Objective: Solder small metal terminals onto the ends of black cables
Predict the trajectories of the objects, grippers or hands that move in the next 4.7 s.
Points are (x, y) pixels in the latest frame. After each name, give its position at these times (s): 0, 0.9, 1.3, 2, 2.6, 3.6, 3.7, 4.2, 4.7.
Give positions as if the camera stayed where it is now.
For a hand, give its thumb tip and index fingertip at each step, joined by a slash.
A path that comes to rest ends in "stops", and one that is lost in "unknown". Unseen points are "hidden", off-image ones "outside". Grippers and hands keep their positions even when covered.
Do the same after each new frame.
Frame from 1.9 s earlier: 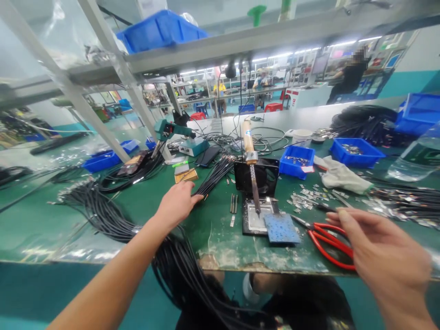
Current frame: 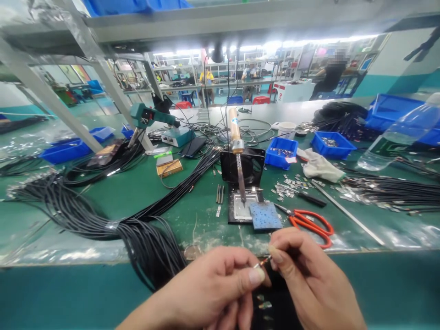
black cable with metal end: (256, 267) (263, 278) (261, 271) (259, 271) (257, 268) (261, 275) (261, 276) (257, 268) (254, 259)
small metal terminal: (267, 260) (270, 272) (267, 266) (266, 267) (263, 263) (266, 274) (270, 272) (264, 266) (260, 258)
left hand: (264, 270)/(262, 291) (271, 278)/(275, 296) (266, 268)/(269, 287) (263, 269)/(265, 288) (261, 266)/(264, 287) (254, 277)/(267, 289) (255, 275)/(264, 284) (264, 266)/(260, 274) (262, 254)/(253, 265)
right hand: (274, 252)/(273, 260) (277, 267)/(278, 273) (274, 265)/(274, 268) (269, 264)/(267, 268) (267, 255)/(266, 266) (263, 258)/(269, 282) (268, 249)/(272, 272) (267, 258)/(271, 282) (264, 254)/(266, 265)

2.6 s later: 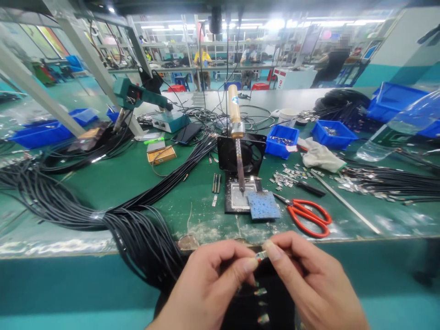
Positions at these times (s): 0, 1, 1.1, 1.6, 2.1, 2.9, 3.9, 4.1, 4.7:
black cable with metal end: (255, 259) (258, 267) (258, 267) (255, 260) (253, 250) (245, 218) (242, 206) (242, 206) (241, 203)
small metal terminal: (262, 255) (264, 265) (268, 263) (262, 257) (259, 249) (251, 216) (247, 205) (247, 204) (246, 201)
left hand: (260, 258)/(262, 279) (252, 268)/(265, 280) (252, 266)/(262, 275) (262, 258)/(258, 265) (261, 246)/(251, 257) (247, 216)/(244, 225) (244, 206)/(241, 215) (244, 205)/(240, 215) (245, 201)/(240, 211)
right hand: (267, 247)/(264, 258) (261, 249)/(266, 272) (267, 240)/(270, 263) (266, 250)/(268, 272) (263, 246)/(263, 255) (264, 227)/(262, 224) (253, 218)/(252, 217) (254, 217)/(252, 216) (254, 213)/(252, 213)

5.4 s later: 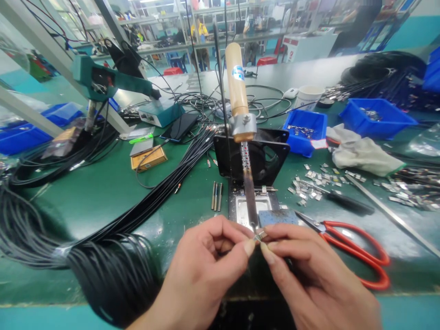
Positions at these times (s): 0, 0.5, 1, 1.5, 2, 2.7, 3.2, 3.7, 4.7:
black cable with metal end: (253, 239) (253, 238) (254, 237) (253, 237) (252, 245) (265, 298) (270, 326) outside outside
small metal terminal: (260, 235) (260, 232) (260, 231) (260, 232) (260, 240) (272, 292) (284, 320) outside outside
left hand: (258, 239)/(252, 255) (258, 236)/(252, 252) (257, 237)/(251, 253) (256, 238)/(252, 252) (257, 243)/(250, 260) (281, 307)/(269, 297) (278, 329)/outside outside outside
right hand: (269, 254)/(269, 257) (269, 249)/(267, 252) (270, 249)/(268, 250) (270, 250)/(269, 251) (271, 261)/(271, 265) (288, 294)/(291, 306) (305, 321)/(310, 316) outside unknown

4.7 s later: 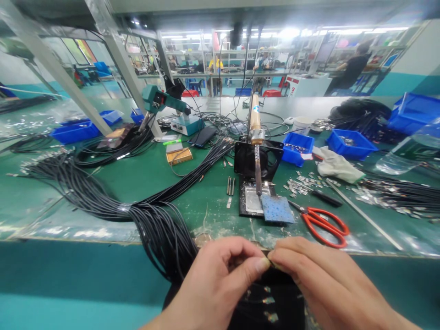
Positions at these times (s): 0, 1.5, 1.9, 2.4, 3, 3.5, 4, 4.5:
black cable with metal end: (265, 259) (271, 274) (270, 268) (268, 265) (265, 261) (264, 259) (261, 256) (261, 255)
small metal terminal: (269, 258) (276, 272) (276, 267) (273, 264) (270, 261) (268, 259) (265, 256) (266, 254)
left hand: (269, 255)/(272, 272) (274, 274)/(275, 285) (274, 265)/(269, 278) (273, 263)/(272, 277) (270, 257)/(266, 274) (265, 253)/(262, 268) (265, 251)/(264, 265) (263, 249)/(262, 267)
right hand: (300, 274)/(271, 261) (323, 300)/(280, 280) (281, 266)/(282, 285) (278, 266)/(279, 286) (275, 263)/(275, 285) (272, 261)/(271, 280) (271, 259)/(270, 278) (270, 257)/(270, 276)

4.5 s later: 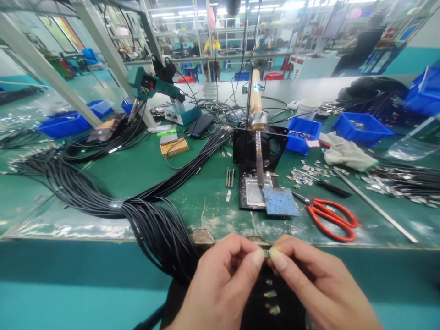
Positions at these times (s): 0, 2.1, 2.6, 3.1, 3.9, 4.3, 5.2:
black cable with metal end: (262, 254) (256, 200) (256, 198) stops
small metal terminal: (267, 253) (262, 199) (261, 197) stops
left hand: (264, 248)/(263, 267) (256, 197)/(257, 211) (259, 195)/(256, 210) (260, 191)/(257, 205) stops

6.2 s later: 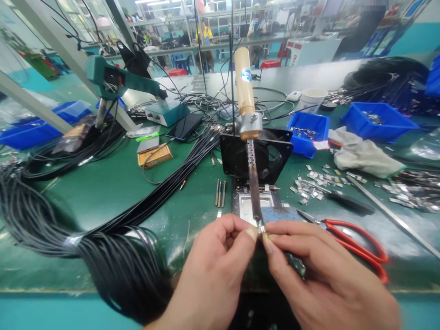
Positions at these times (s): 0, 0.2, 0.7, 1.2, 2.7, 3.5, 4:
black cable with metal end: (256, 231) (257, 230) (257, 230) (257, 229) (257, 229) (261, 247) (272, 318)
small metal terminal: (261, 229) (261, 229) (262, 228) (261, 228) (262, 228) (269, 246) (279, 311)
left hand: (258, 227)/(260, 244) (258, 227)/(261, 244) (256, 224)/(261, 242) (257, 225)/(259, 244) (256, 222)/(260, 241) (261, 243)/(260, 266) (281, 322)/outside
right hand: (270, 245)/(270, 245) (270, 245)/(269, 247) (271, 246)/(270, 247) (270, 243)/(268, 243) (273, 247)/(270, 247) (282, 251)/(280, 256) (292, 305)/(294, 313)

